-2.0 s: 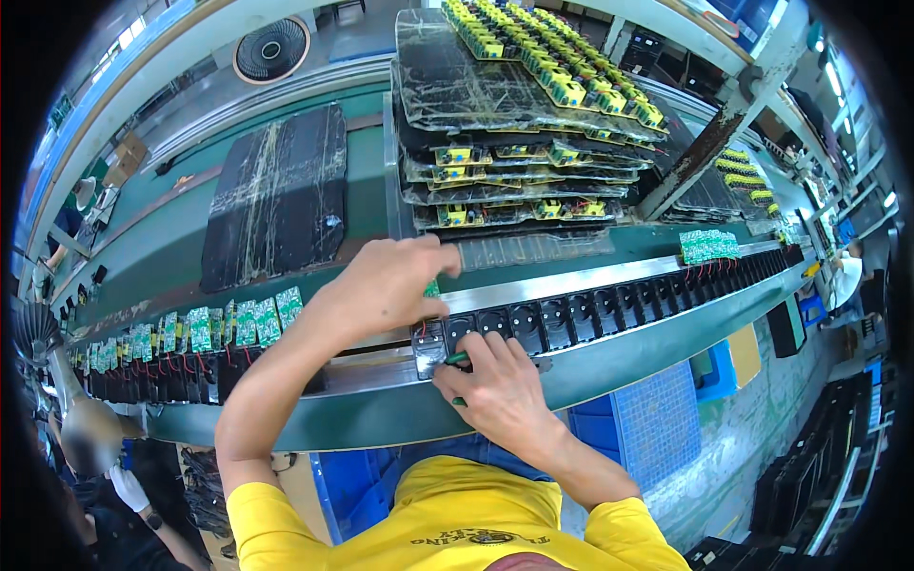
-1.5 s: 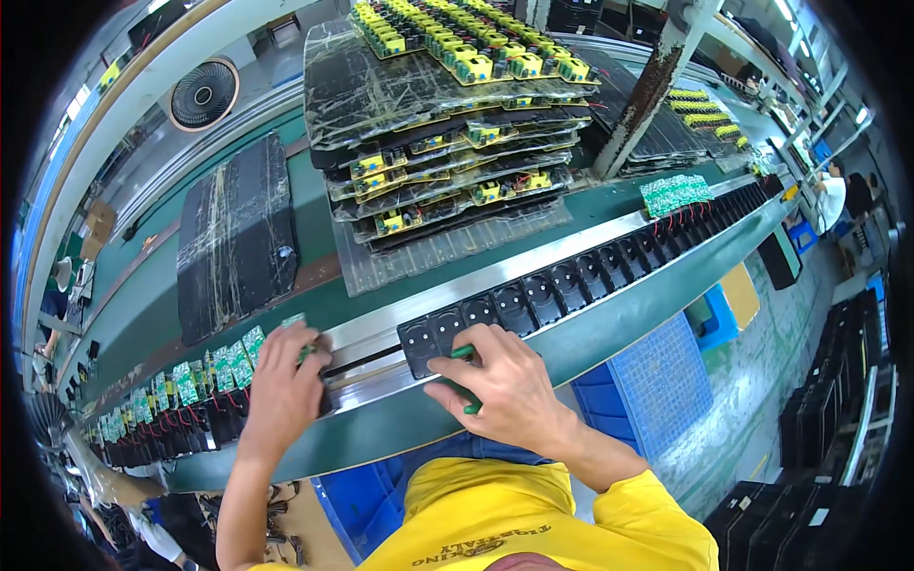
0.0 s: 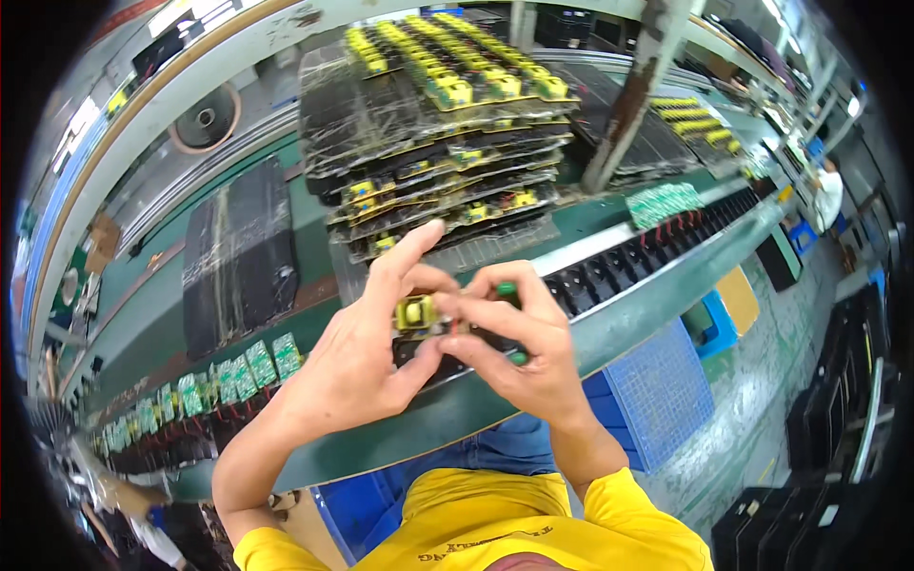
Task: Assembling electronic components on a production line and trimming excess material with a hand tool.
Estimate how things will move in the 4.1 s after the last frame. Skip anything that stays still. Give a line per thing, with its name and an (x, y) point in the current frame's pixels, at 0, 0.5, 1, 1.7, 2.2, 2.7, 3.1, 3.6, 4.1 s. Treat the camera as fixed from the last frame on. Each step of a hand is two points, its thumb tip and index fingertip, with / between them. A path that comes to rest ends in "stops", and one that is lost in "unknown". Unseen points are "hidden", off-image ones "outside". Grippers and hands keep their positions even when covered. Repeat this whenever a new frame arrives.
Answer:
green-handled cutting pliers: (513, 323) (491, 338) (475, 376) (455, 387) (455, 386) (455, 386) (454, 386) (460, 371) (423, 321)
green and yellow circuit board: (418, 314) (387, 374) (352, 365) (364, 356) (366, 357) (365, 357) (364, 357) (369, 357) (372, 366)
left hand: (421, 346)/(429, 231) (410, 392)/(416, 358) (379, 365)/(373, 361) (382, 359)/(376, 355) (383, 360)/(377, 355) (382, 360)/(376, 356) (380, 358)/(374, 355) (385, 362)/(382, 358) (382, 366)/(389, 359)
right hand: (440, 345)/(435, 302) (432, 365)/(427, 355) (440, 384)/(431, 364) (434, 389)/(429, 376) (433, 388)/(430, 377) (432, 388)/(429, 377) (433, 388)/(430, 376) (417, 383)/(411, 349) (446, 260)/(411, 282)

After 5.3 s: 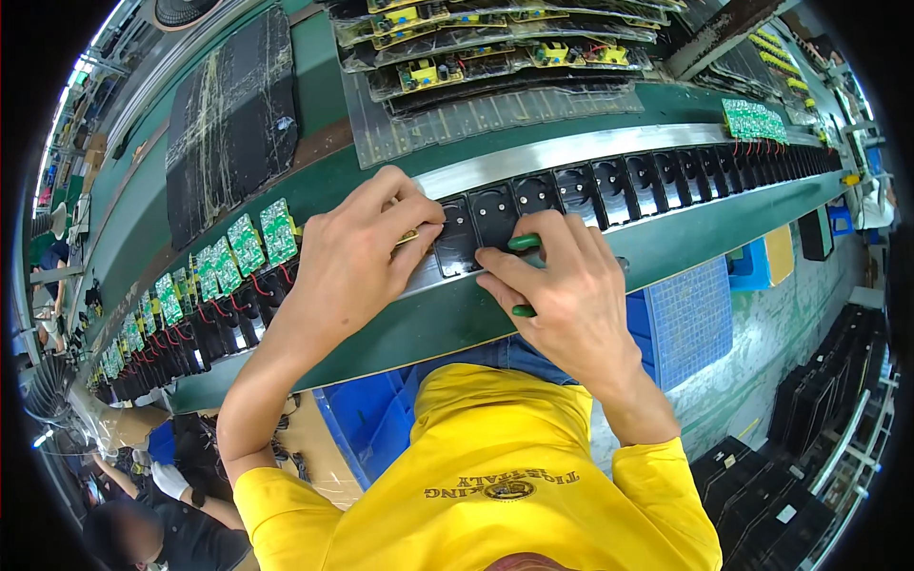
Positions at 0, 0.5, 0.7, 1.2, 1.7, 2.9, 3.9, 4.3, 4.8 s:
green-handled cutting pliers: (524, 270) (522, 269) (523, 270) (523, 268) (501, 182) (504, 269) (608, 248) (639, 247) (682, 247)
green and yellow circuit board: (407, 233) (404, 213) (408, 211) (423, 205) (429, 210) hidden (301, 215) stops
black plastic housing: (456, 237) (456, 237) (456, 237) (456, 237) (456, 237) (456, 248) (343, 284) stops
left hand: (425, 235)/(423, 234) (426, 221)/(432, 217) (432, 219)/(431, 218) (448, 221)/(441, 222) (447, 228)/(440, 224) (430, 224)/(433, 205) (323, 227)/(340, 195) unknown
right hand: (503, 271)/(492, 252) (495, 270)/(491, 258) (495, 272)/(491, 259) (493, 274)/(486, 250) (530, 111)/(475, 121) (480, 274)/(477, 262) (554, 249)/(556, 225) unknown

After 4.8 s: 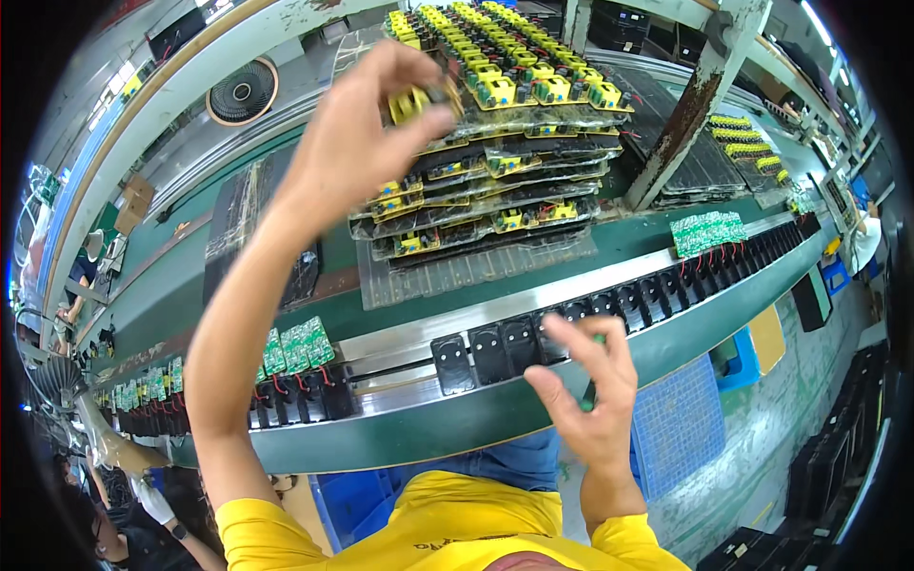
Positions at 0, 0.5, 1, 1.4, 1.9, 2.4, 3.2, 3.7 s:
green-handled cutting pliers: (593, 375) (561, 361) (546, 360) (532, 383) (498, 393) (499, 393) (499, 392) (484, 332)
green and yellow circuit board: (418, 103) (467, 386) (427, 377) (399, 370) (396, 350) (402, 352) (412, 356) (421, 356)
left hand: (442, 119)/(432, 78) (472, 404)/(491, 315) (454, 386)/(458, 381) (434, 377)/(435, 373) (418, 354)/(409, 351) (419, 352)/(410, 348) (424, 358)/(420, 353) (421, 355)/(427, 352)
right hand: (524, 378)/(544, 325) (478, 383)/(489, 351) (480, 376)/(479, 357) (482, 396)/(477, 378) (472, 392)/(473, 379) (471, 391)/(472, 379) (469, 394)/(468, 375) (500, 273)/(466, 277)

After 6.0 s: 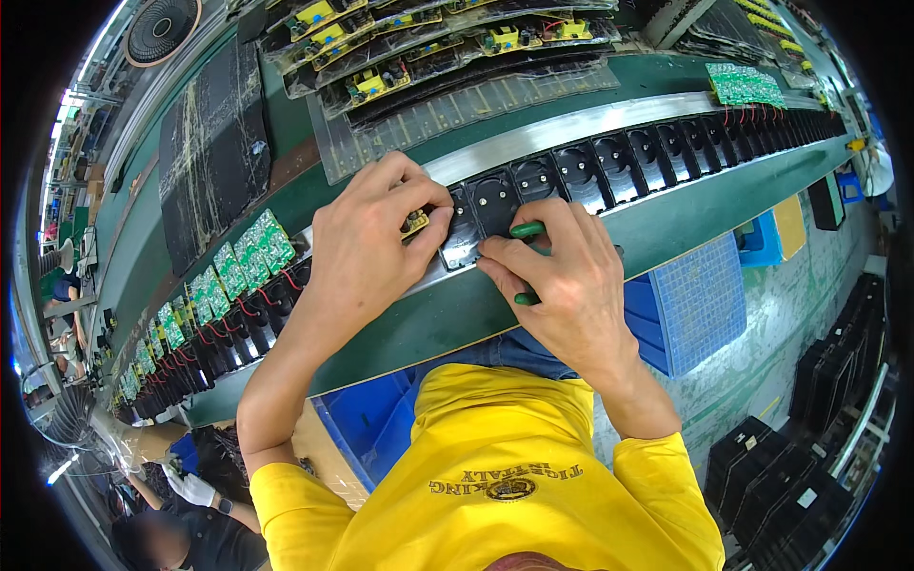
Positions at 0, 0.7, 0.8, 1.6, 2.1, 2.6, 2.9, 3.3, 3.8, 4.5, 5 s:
green-handled cutting pliers: hidden hidden (527, 256) (529, 256) (528, 256) (527, 205) (486, 171) (504, 220) (517, 258) (705, 206) (737, 170)
green and yellow circuit board: (414, 221) (421, 223) (420, 224) (418, 221) (439, 222) hidden hidden hidden hidden (318, 197) (300, 217)
black plastic housing: (458, 230) (458, 230) (458, 230) (458, 230) (458, 230) (458, 230) (458, 230) (458, 230) (449, 239) (344, 289) (323, 290)
row of black plastic housings: (646, 158) (646, 158) (646, 158) (646, 158) (646, 158) (646, 158) (646, 158) (646, 158) (646, 158) (617, 172) (640, 167)
left hand: (435, 213)/(434, 213) (434, 214)/(436, 215) (433, 212)/(433, 214) (431, 214)/(432, 210) (444, 212)/(442, 211) (438, 219)/(437, 216) (446, 220)/(440, 216) (446, 215)/(442, 208) (431, 240)/(426, 219) (338, 273)/(354, 236) (272, 174)/(278, 127)

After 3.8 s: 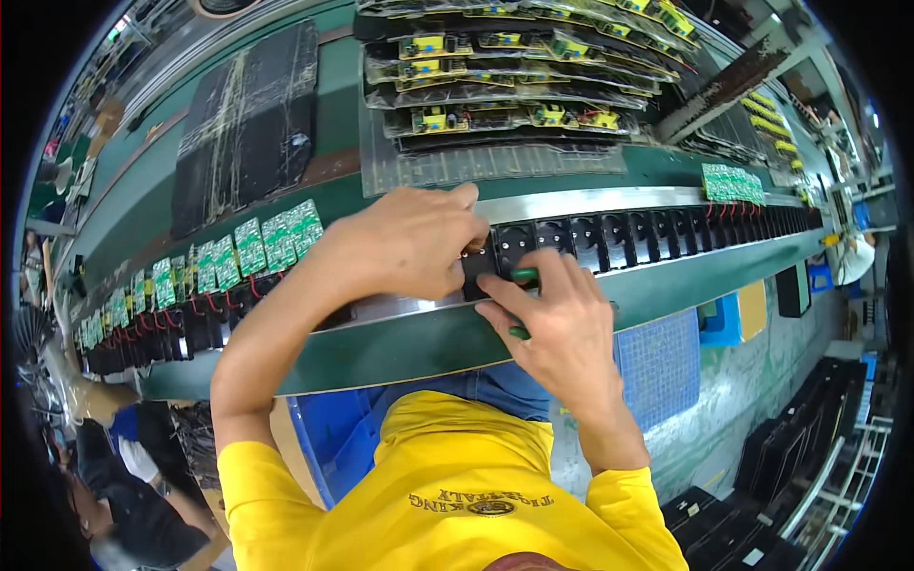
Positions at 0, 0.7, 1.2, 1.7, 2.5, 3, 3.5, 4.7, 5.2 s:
green-handled cutting pliers: (524, 298) (680, 279) (710, 253) (728, 237) (647, 244) (618, 283) (628, 273) hidden hidden
green and yellow circuit board: hidden hidden hidden outside (533, 164) (508, 271) hidden (418, 243) (417, 243)
black plastic housing: (478, 270) (368, 293) (361, 286) (361, 286) (361, 286) (361, 286) (361, 286) hidden hidden
black plastic housing: (514, 250) (514, 250) (501, 262) (463, 267) (478, 267) stops
row of black plastic housings: (640, 237) (614, 243) (625, 242) (592, 246) (611, 239) stops
left hand: (448, 269)/(447, 250) (353, 279)/(380, 249) (343, 167)/(370, 128) outside (507, 204)/(563, 63) (491, 299)/(530, 213) (539, 281)/(544, 275) (436, 245)/(426, 240) (435, 246)/(425, 241)
right hand: (503, 299)/(494, 280) (653, 261)/(662, 241) (730, 229)/(732, 229) (715, 223)/(717, 228) (573, 227)/(598, 152) (525, 278)/(535, 261) (563, 271)/(558, 268) unknown

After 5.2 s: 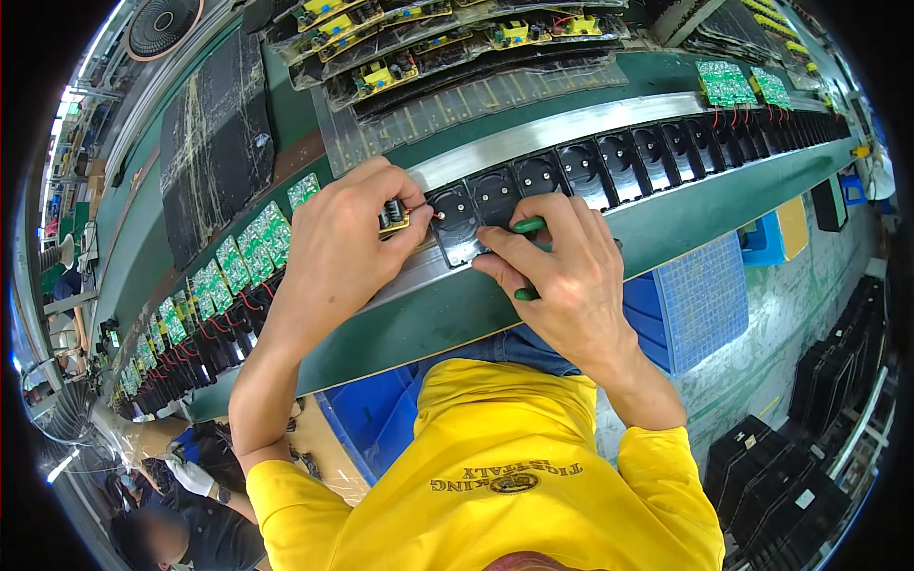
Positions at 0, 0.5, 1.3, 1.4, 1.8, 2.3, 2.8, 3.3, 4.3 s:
green-handled cutting pliers: hidden hidden (499, 174) (497, 162) (515, 201) (536, 250) (543, 238) (542, 243) (539, 206)
green and yellow circuit board: (393, 216) (391, 216) (406, 223) (411, 220) (400, 228) (404, 220) (413, 213) (418, 216) hidden
left hand: (414, 214)/(401, 211) (414, 214)/(400, 210) (417, 221)/(425, 215) (417, 220)/(427, 214) (413, 221)/(418, 215) (421, 217)/(419, 213) (434, 205)/(429, 204) (438, 208)/(435, 208) (444, 214)/(440, 213)

